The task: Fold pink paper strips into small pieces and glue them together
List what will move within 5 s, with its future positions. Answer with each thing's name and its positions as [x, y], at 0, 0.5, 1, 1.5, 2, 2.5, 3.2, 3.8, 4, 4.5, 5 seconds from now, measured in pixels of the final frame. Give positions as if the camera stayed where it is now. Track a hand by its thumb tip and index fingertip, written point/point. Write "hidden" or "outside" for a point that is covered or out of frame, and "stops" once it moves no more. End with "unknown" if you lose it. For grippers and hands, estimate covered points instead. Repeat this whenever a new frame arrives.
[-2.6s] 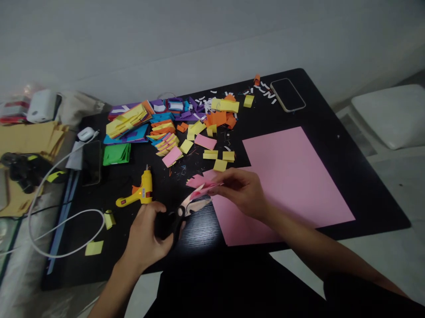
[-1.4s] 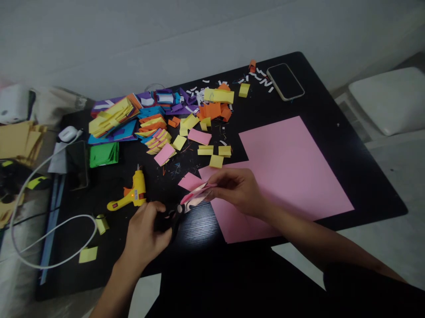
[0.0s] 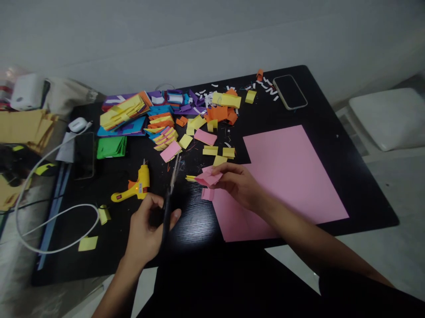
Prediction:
black-handled scissors: [171, 190] [174, 191] [176, 198] [185, 201] [185, 200] [185, 200] [184, 168] [190, 152] [189, 151] [192, 156] [192, 156]
small folded pink paper piece: hidden hidden hidden hidden hidden [194, 183] [209, 216] stops
left hand: [176, 208]/[164, 212] [177, 210]/[163, 214] [175, 212]/[164, 205] [174, 213]/[169, 205] [176, 212]/[171, 209] [177, 213]/[170, 214] [184, 186]/[169, 188] [180, 170]/[176, 164] [180, 169]/[175, 163] [195, 178]/[196, 177] [199, 180]/[197, 177]
right hand: [215, 176]/[214, 173] [214, 172]/[219, 166] [213, 175]/[217, 170] [208, 187]/[214, 177] [209, 187]/[214, 178] [208, 186]/[213, 177] [212, 175]/[213, 167] [208, 177]/[210, 169] [207, 178]/[209, 172] [206, 180]/[214, 176] [204, 191]/[205, 181]

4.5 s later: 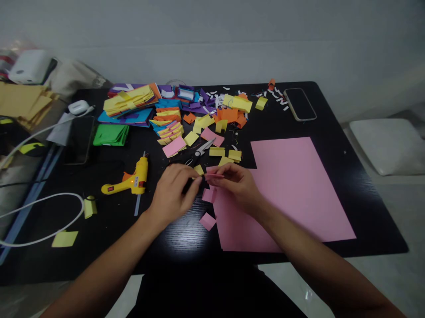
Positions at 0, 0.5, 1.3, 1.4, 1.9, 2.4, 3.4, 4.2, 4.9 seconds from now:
yellow glue gun: [134, 180] [134, 180] [134, 180] [134, 180] [134, 180] [134, 180] [134, 180] [141, 176] [166, 184]
folded pink paper strip: [213, 177] [208, 182] [211, 180] [211, 181] [207, 182] stops
left hand: [198, 177]/[198, 176] [202, 180]/[200, 176] [205, 182]/[201, 178] [204, 180]/[202, 178] [206, 182]/[204, 176] [205, 183]/[205, 179] [176, 171]/[179, 168] [140, 185]/[142, 168] [173, 191]/[169, 194]
right hand: [211, 180]/[219, 178] [207, 192]/[209, 182] [206, 188]/[216, 168] [206, 188]/[215, 171] [209, 179]/[213, 175] [211, 180]/[210, 181] [205, 187]/[197, 182] [209, 187]/[205, 194] [216, 196]/[203, 193]

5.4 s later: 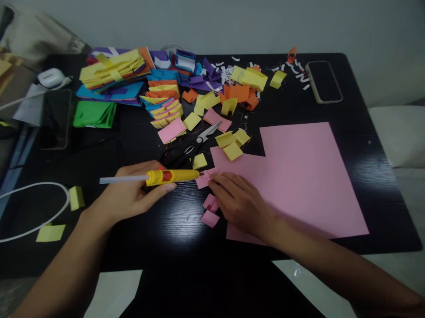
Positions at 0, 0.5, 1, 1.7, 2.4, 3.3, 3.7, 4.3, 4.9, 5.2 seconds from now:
yellow glue gun: [166, 177] [169, 176] [163, 180] [170, 182] [112, 177] [121, 176] stops
folded pink paper strip: [205, 178] [205, 179] [204, 178] [205, 178] [204, 179] [207, 179] hidden hidden hidden [219, 184]
small folded yellow paper piece: [200, 161] [200, 161] [200, 161] [200, 161] [200, 161] [204, 161] [222, 179] [226, 191] [223, 192] [214, 187]
left hand: [173, 183]/[163, 186] [178, 182]/[163, 188] [172, 185]/[156, 192] [177, 187]/[162, 193] [105, 185]/[110, 169] [201, 159]/[197, 165] [216, 174]/[214, 175] [222, 202]/[229, 187] [217, 201]/[220, 197] [208, 194]/[210, 189]
right hand: [220, 192]/[207, 186] [219, 191]/[206, 186] [219, 189]/[207, 186] [219, 186]/[207, 185] [218, 185]/[207, 187] [220, 185]/[210, 190] [224, 189]/[228, 171] [221, 193]/[227, 174] [219, 196]/[221, 188] [219, 188]/[218, 189]

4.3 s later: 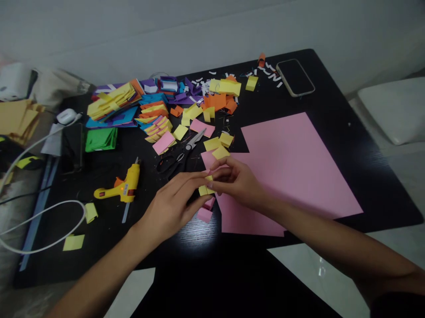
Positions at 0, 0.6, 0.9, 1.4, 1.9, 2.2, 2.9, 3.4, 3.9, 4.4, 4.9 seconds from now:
small folded yellow paper piece: [207, 186] [204, 187] [197, 185] [194, 180] [197, 181] [198, 181] [200, 179] [200, 178] [199, 179] [194, 184] [192, 187]
left hand: [210, 197]/[212, 183] [205, 197]/[205, 192] [197, 193]/[197, 187] [197, 187]/[196, 180] [199, 187]/[202, 180] [200, 187]/[201, 182] [199, 186]/[201, 185] [199, 187]/[201, 185] [197, 188]/[201, 185] [198, 186]/[197, 171] [198, 189]/[199, 184]
right hand: [204, 189]/[212, 173] [203, 191]/[208, 185] [205, 185]/[205, 187] [210, 182]/[202, 185] [211, 182]/[200, 182] [210, 181]/[203, 184] [212, 181]/[202, 184] [211, 181]/[202, 184] [210, 180]/[200, 176] [210, 183]/[201, 184] [205, 190]/[208, 182]

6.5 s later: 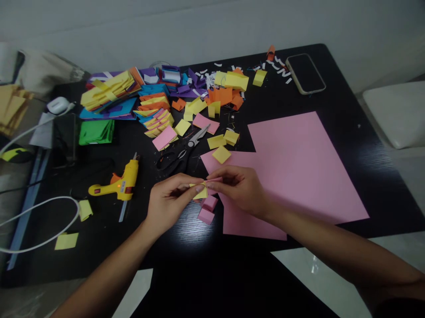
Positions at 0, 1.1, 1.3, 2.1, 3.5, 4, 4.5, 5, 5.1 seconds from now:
yellow glue gun: [123, 185] [123, 185] [123, 185] [124, 183] [167, 181] [161, 180] [173, 186] [161, 183] [151, 186]
folded pink paper strip: [212, 181] [217, 181] [217, 181] [210, 173] [206, 180] [208, 174] [209, 174] [213, 168] [217, 164]
small folded yellow paper piece: [199, 190] [201, 185] [201, 185] [224, 164] [222, 175] [225, 171] [224, 173] [230, 167] [233, 163]
left hand: [203, 187]/[204, 183] [207, 187]/[204, 190] [208, 192]/[202, 197] [111, 187]/[119, 171] [176, 188]/[169, 193] [169, 185]/[163, 192] [181, 191]/[175, 197] [168, 189]/[164, 193] [158, 191]/[158, 189]
right hand: [204, 187]/[207, 180] [204, 190]/[208, 179] [205, 188]/[207, 176] [216, 170]/[219, 156] [207, 181]/[210, 172] [210, 177]/[214, 167] [211, 174]/[214, 167] [217, 167]/[220, 160] [220, 162]/[224, 155]

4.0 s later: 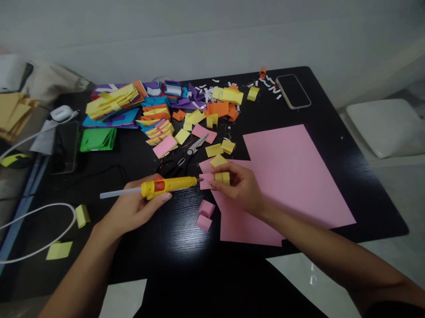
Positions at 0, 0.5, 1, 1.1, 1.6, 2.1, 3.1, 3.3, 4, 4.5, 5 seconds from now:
yellow glue gun: [161, 186] [174, 192] [162, 190] [152, 192] [131, 181] stops
folded pink paper strip: [207, 181] [207, 181] [211, 175] [215, 172] [233, 149] [232, 149] [210, 176] [218, 169] [216, 180] [208, 182] hidden
small folded yellow paper piece: [222, 178] [222, 180] [227, 175] [230, 170] [246, 155] [245, 155] [224, 176] [231, 172] [228, 178] [223, 180] [220, 184]
small folded yellow paper piece: [218, 161] [218, 161] [218, 161] [218, 161] [218, 161] [222, 157] [194, 178] [187, 173] [192, 176] [184, 176] [208, 189]
left hand: [169, 191]/[163, 199] [181, 198]/[174, 203] [168, 196]/[163, 200] [158, 197]/[158, 195] [122, 190]/[128, 174] [217, 171]/[223, 167] [193, 190]/[191, 171] [186, 184]/[184, 168] [190, 185]/[190, 169] [181, 187]/[179, 165] [200, 197]/[209, 181]
right hand: [208, 184]/[212, 174] [209, 181]/[212, 174] [214, 174]/[218, 168] [218, 170]/[221, 164] [237, 148]/[241, 146] [238, 147]/[241, 144] [212, 176]/[214, 170] [222, 170]/[223, 162] [221, 179]/[220, 169] [213, 181]/[214, 173] [210, 186]/[210, 179]

